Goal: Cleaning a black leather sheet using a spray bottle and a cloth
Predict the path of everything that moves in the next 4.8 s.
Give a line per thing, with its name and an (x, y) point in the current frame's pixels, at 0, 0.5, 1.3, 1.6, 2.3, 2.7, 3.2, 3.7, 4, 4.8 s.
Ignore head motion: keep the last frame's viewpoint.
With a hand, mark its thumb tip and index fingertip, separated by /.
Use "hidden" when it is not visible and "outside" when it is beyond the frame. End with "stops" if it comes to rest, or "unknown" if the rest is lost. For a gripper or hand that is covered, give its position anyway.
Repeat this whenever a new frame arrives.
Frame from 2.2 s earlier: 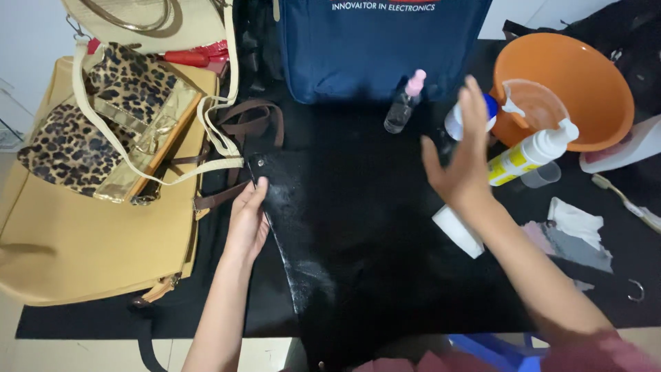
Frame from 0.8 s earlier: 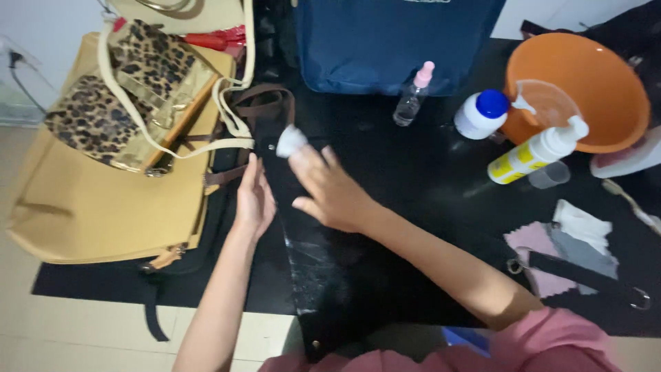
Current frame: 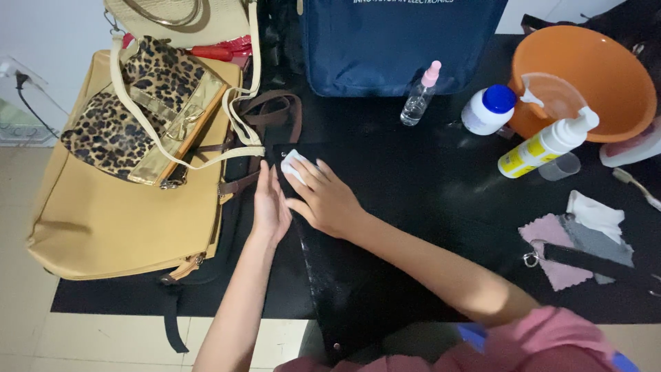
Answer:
white wiping cloth: (295, 165) (312, 157) (300, 170) (310, 149) (320, 167) (379, 139) (411, 148) (408, 179) (449, 146) (444, 149)
left hand: (263, 164)/(284, 156) (274, 167)/(284, 163) (280, 170)/(289, 166) (285, 170)/(293, 166) (284, 173)/(291, 165) (286, 173)/(292, 164) (288, 171)/(293, 163) (296, 177)/(303, 171) stops
right hand: (284, 203)/(281, 171) (298, 192)/(301, 161) (295, 208)/(287, 176) (297, 178)/(296, 152) (306, 212)/(306, 173) (351, 167)/(370, 136) (389, 177)/(399, 150) (397, 216)/(401, 177) (414, 165)/(442, 140) (413, 172)/(428, 151)

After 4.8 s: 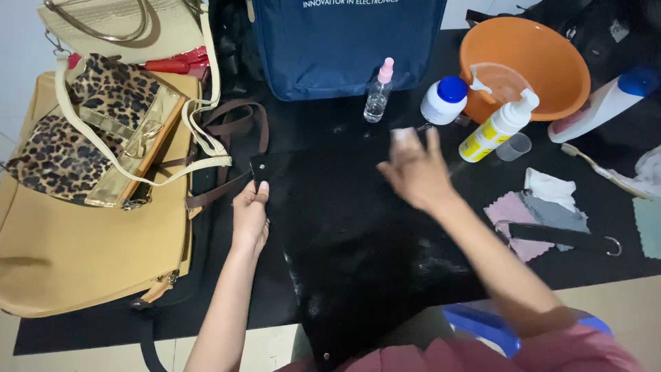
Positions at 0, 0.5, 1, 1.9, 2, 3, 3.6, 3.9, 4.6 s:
white wiping cloth: (405, 139) (405, 169) (328, 209) (320, 167) (303, 162) (313, 268) (294, 296) (348, 240) (346, 226)
left hand: (265, 181)/(271, 173) (264, 183)/(271, 177) (262, 180)/(270, 175) (244, 170)/(265, 168) (245, 175)/(264, 172) (267, 180)/(270, 183) (268, 181)/(258, 196) (264, 180)/(268, 181) (261, 181)/(262, 193)
right hand: (379, 164)/(391, 143) (395, 198)/(395, 176) (334, 255)/(320, 218) (316, 196)/(307, 168) (296, 187)/(295, 161) (342, 327)/(311, 281) (317, 357)/(288, 306) (346, 282)/(334, 238) (345, 258)/(331, 220)

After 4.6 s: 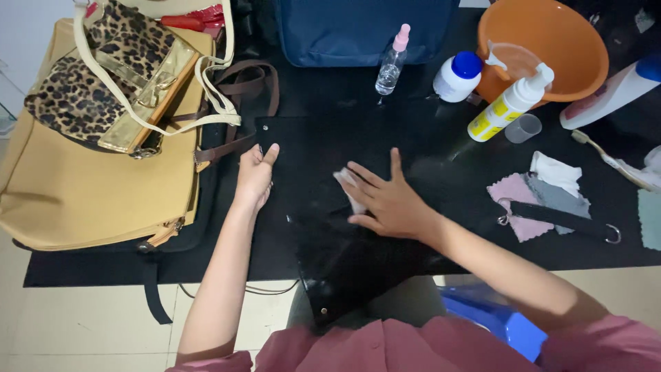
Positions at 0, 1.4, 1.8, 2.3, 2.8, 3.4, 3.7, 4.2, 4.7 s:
white wiping cloth: (350, 189) (381, 168) (379, 160) (379, 144) (339, 176) (325, 131) (316, 206) (286, 130) (312, 228)
left hand: (269, 145)/(270, 156) (275, 146)/(280, 150) (276, 145)/(280, 149) (272, 147)/(276, 152) (267, 152)/(271, 155) (272, 144)/(278, 150) (269, 139)/(279, 146) (246, 129)/(275, 130) (274, 143)/(274, 151)
right hand: (347, 220)/(336, 182) (386, 191)/(383, 161) (375, 199)/(369, 181) (368, 181)/(366, 155) (314, 232)/(316, 183) (297, 175)/(301, 132) (314, 274)/(300, 216) (258, 175)/(261, 130) (320, 288)/(295, 250)

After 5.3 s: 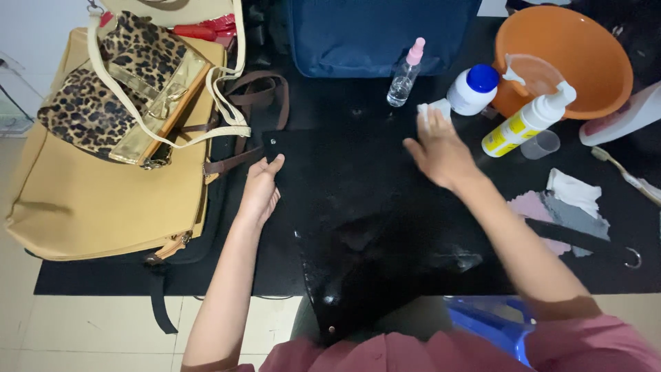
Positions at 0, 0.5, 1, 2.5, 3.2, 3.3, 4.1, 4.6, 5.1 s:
white wiping cloth: (434, 115) (357, 194) (369, 127) (316, 230) (314, 240) (302, 220) (393, 172) (345, 264) (377, 145)
right hand: (404, 142)/(420, 113) (354, 248)/(345, 206) (327, 153)/(354, 120) (293, 298)/(297, 242) (297, 311)/(293, 251) (287, 285)/(286, 233) (395, 213)/(385, 179) (365, 322)/(337, 282) (355, 187)/(353, 150)

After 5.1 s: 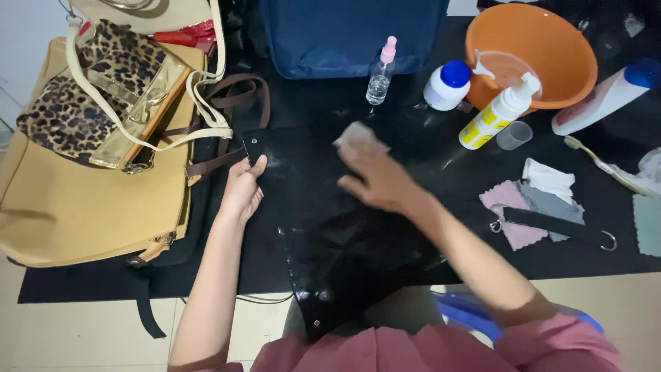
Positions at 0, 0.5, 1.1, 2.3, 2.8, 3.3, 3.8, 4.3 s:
white wiping cloth: (358, 141) (315, 192) (294, 260) (304, 168) (353, 184) (372, 164) (391, 158) (342, 175)
right hand: (339, 183)/(336, 147) (332, 229)/(310, 204) (314, 320)/(280, 285) (297, 218)/(290, 183) (362, 219)/(345, 193) (379, 192)/(367, 182) (409, 169)/(412, 181) (343, 189)/(345, 190)

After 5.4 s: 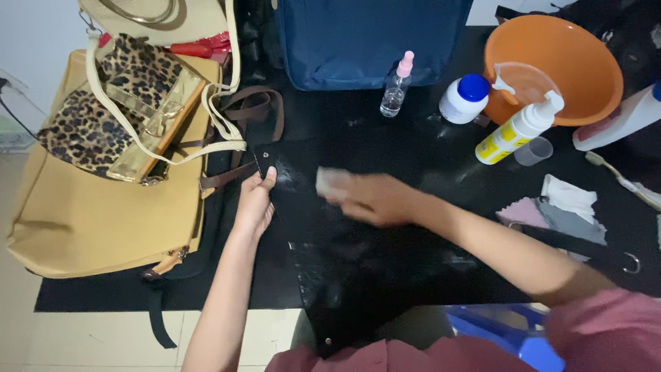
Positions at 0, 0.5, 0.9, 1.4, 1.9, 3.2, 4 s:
white wiping cloth: (333, 183) (335, 233) (315, 237) (313, 203) (340, 171) (309, 204) (309, 292)
right hand: (343, 212)/(326, 195) (353, 261)/(327, 246) (333, 292)/(306, 261) (317, 260)/(300, 225) (330, 231)/(325, 186) (312, 272)/(295, 223) (337, 356)/(299, 317)

